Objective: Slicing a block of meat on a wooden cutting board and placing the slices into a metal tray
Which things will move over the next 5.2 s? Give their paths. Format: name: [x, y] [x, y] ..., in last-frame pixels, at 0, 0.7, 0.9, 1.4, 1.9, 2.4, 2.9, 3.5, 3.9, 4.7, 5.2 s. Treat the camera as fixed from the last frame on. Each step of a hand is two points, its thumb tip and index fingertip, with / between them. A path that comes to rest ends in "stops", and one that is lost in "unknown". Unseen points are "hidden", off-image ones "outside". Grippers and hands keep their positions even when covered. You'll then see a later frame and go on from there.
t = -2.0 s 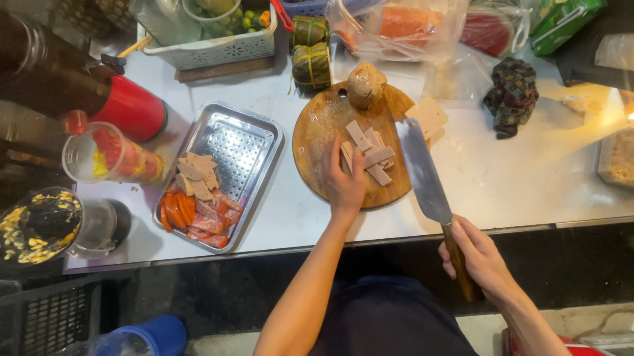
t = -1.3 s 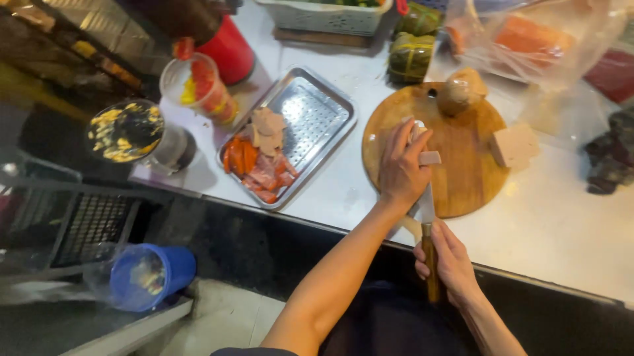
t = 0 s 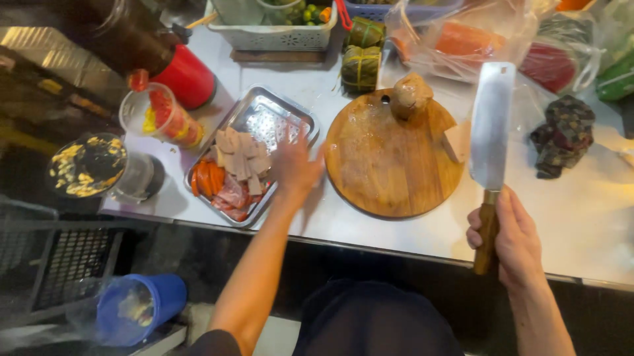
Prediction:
large knife with wooden handle: [490, 158] [456, 124] [450, 118] [431, 135] [473, 142] [535, 154] [401, 177] [389, 202] [381, 175] [380, 178] [388, 204]
pale block of pork roll: [459, 140] [382, 171] [383, 166] [383, 166] [383, 166] [386, 177] [379, 178] [379, 178] [374, 173] [377, 176] [379, 181]
left hand: [328, 145]/[305, 125] [384, 171]/[382, 150] [348, 137]/[351, 127] [483, 164]/[508, 149] [467, 185]/[498, 169] [401, 196]/[399, 162] [376, 194]/[378, 171] [374, 194]/[369, 186] [375, 193]/[376, 179] [374, 194]/[374, 180] [375, 193]/[368, 184]

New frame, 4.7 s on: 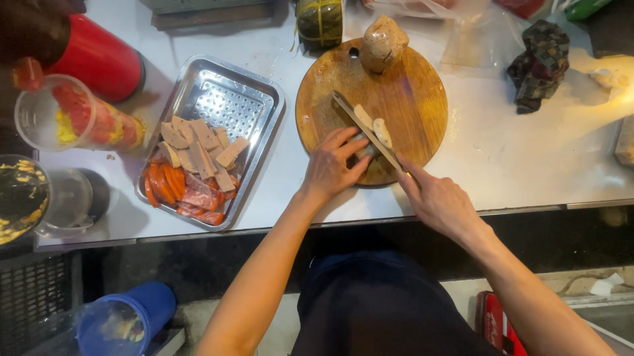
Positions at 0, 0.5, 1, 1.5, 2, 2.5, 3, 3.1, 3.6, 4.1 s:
large knife with wooden handle: [374, 139] [391, 168] [388, 167] [373, 146] [388, 174] [383, 168] [366, 145] [372, 153] [372, 157] [387, 176]
left hand: [368, 157]/[365, 143] [369, 157]/[360, 149] [363, 158]/[358, 146] [364, 158]/[361, 145] [364, 157]/[357, 147] [361, 158]/[355, 150] [360, 159]/[358, 147] [360, 158]/[357, 147] [360, 159]/[356, 148] [355, 157]/[351, 148]
right hand: [403, 178]/[398, 166] [423, 215]/[414, 197] [421, 213]/[413, 189] [399, 186]/[394, 172] [422, 222]/[414, 203] [418, 214]/[410, 191] [392, 181]/[389, 170] [400, 194]/[394, 178] [401, 196]/[395, 183] [423, 224]/[414, 201]

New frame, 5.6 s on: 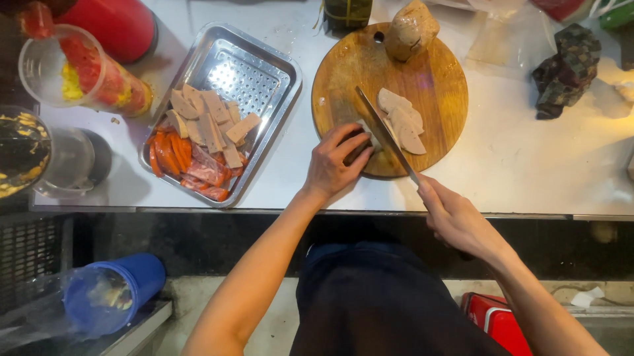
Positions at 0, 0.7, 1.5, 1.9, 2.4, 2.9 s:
large knife with wooden handle: [394, 144] [390, 160] [413, 156] [459, 176] [405, 178] [284, 156]
pale block of pork roll: [391, 126] [391, 126] [401, 118] [404, 124] [384, 117] [206, 120]
left hand: [372, 149]/[369, 138] [372, 149]/[367, 140] [398, 131]/[401, 130] [392, 105]/[377, 79] [396, 114]/[396, 100] [236, 120]/[228, 107]
right hand: [419, 185]/[406, 182] [418, 200]/[407, 189] [428, 201]/[433, 171] [474, 217]/[456, 216] [417, 195]/[400, 201] [311, 172]/[313, 188]

